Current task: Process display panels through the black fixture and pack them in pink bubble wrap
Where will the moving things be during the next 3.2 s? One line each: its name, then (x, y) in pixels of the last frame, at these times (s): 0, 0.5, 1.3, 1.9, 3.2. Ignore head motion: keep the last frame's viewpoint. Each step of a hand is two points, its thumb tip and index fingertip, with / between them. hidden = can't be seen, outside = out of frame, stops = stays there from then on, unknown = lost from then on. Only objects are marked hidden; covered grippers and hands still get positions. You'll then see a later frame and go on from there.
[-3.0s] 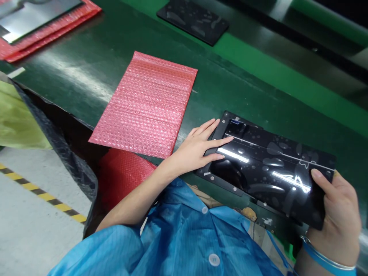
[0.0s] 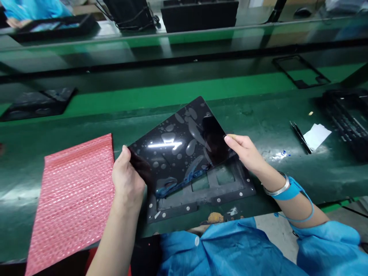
glossy black display panel: (181, 147) (180, 146) (191, 115) (105, 104) (105, 104)
pink bubble wrap bag: (74, 199) (74, 199) (74, 199) (74, 199) (57, 217)
thin black plastic bezel frame: (301, 71) (301, 71) (301, 71) (301, 71) (189, 133)
left hand: (129, 144)/(134, 148) (126, 143)/(134, 145) (159, 155)/(153, 154) (137, 148)/(147, 146) (102, 180)/(100, 173)
right hand: (220, 137)/(233, 149) (219, 139)/(223, 153) (219, 117)/(226, 118) unknown

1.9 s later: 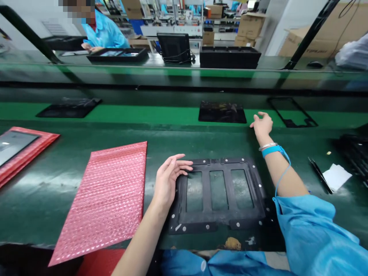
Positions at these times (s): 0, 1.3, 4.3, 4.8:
glossy black display panel: (14, 146) (14, 146) (51, 199) (133, 184)
pink bubble wrap bag: (106, 199) (97, 206) outside outside
pink bubble wrap bag: (26, 153) (26, 153) (88, 190) (129, 198)
pink bubble wrap bag: hidden hidden (134, 161) (171, 172)
thin black plastic bezel frame: (292, 112) (218, 153) (224, 195) (224, 195)
left hand: (181, 158)/(184, 157) (136, 180)/(135, 173) (136, 205)/(133, 208) (122, 186)/(115, 186)

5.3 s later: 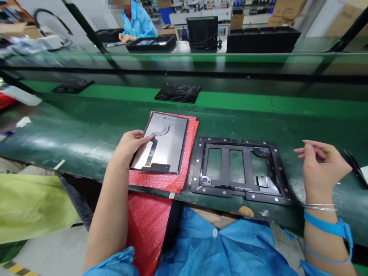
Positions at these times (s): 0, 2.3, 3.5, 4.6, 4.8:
glossy black display panel: (161, 143) (256, 142) (240, 166) (241, 168) (229, 163)
left hand: (156, 138)/(147, 137) (193, 149)/(207, 136) (208, 171)/(209, 156) (211, 174)/(212, 161) (212, 173)/(213, 160)
right hand: (305, 146)/(303, 145) (271, 160)/(251, 152) (267, 156)/(272, 155) (270, 158)/(290, 167) (274, 148)/(290, 161)

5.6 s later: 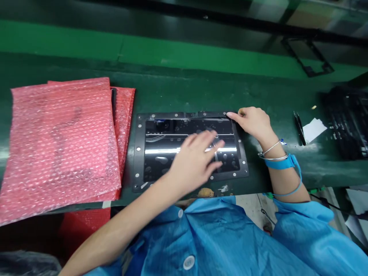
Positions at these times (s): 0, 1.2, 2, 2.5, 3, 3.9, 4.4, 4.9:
glossy black display panel: (192, 148) (181, 135) (196, 95) (174, 76) (159, 48) stops
pink bubble wrap bag: (62, 146) (62, 146) (62, 146) (62, 146) (62, 146) (62, 146) outside outside
thin black plastic bezel frame: (308, 56) (308, 56) (308, 56) (308, 56) (308, 56) (209, 50) (173, 166) (168, 168)
left hand: (218, 160)/(220, 143) (120, 108)/(122, 118) (163, 124)/(159, 123) (129, 111)/(133, 108) (130, 112)/(142, 111) (40, 137)/(53, 126) outside (15, 245)/(8, 244)
right hand: (225, 113)/(240, 124) (232, 104)/(229, 120) (239, 102)/(240, 112) (212, 67)/(224, 76) (240, 62)/(240, 60) (235, 98)/(232, 86) (233, 169)/(219, 168) (228, 174)/(217, 163)

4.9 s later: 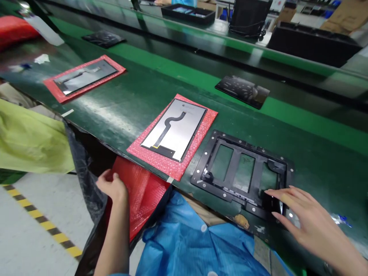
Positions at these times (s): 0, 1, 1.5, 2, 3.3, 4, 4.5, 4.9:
glossy black display panel: (174, 129) (179, 129) (181, 122) hidden (258, 177) (256, 176) (245, 170) (239, 168)
left hand: (118, 169)/(117, 167) (172, 118)/(165, 116) (164, 116)/(159, 110) (220, 141)/(222, 123) (215, 171)/(218, 148) (215, 173)/(221, 156) (239, 196)/(251, 179) (273, 231)/(282, 213)
right hand: (275, 210)/(266, 194) (278, 188)/(270, 184) (265, 185)/(263, 170) unknown

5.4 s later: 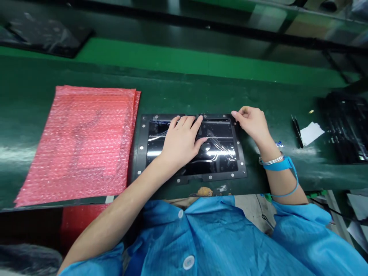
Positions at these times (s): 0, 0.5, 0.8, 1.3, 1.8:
glossy black display panel: (193, 147) (197, 144) (189, 143) (172, 112) (201, 83)
left hand: (205, 136)/(203, 119) (175, 118)/(171, 108) (138, 110)/(140, 121) (103, 101)/(117, 108) (161, 100)/(153, 100)
right hand: (232, 113)/(238, 121) (230, 106)/(239, 126) (232, 104)/(239, 124) (221, 116)/(222, 129) (249, 92)/(234, 112)

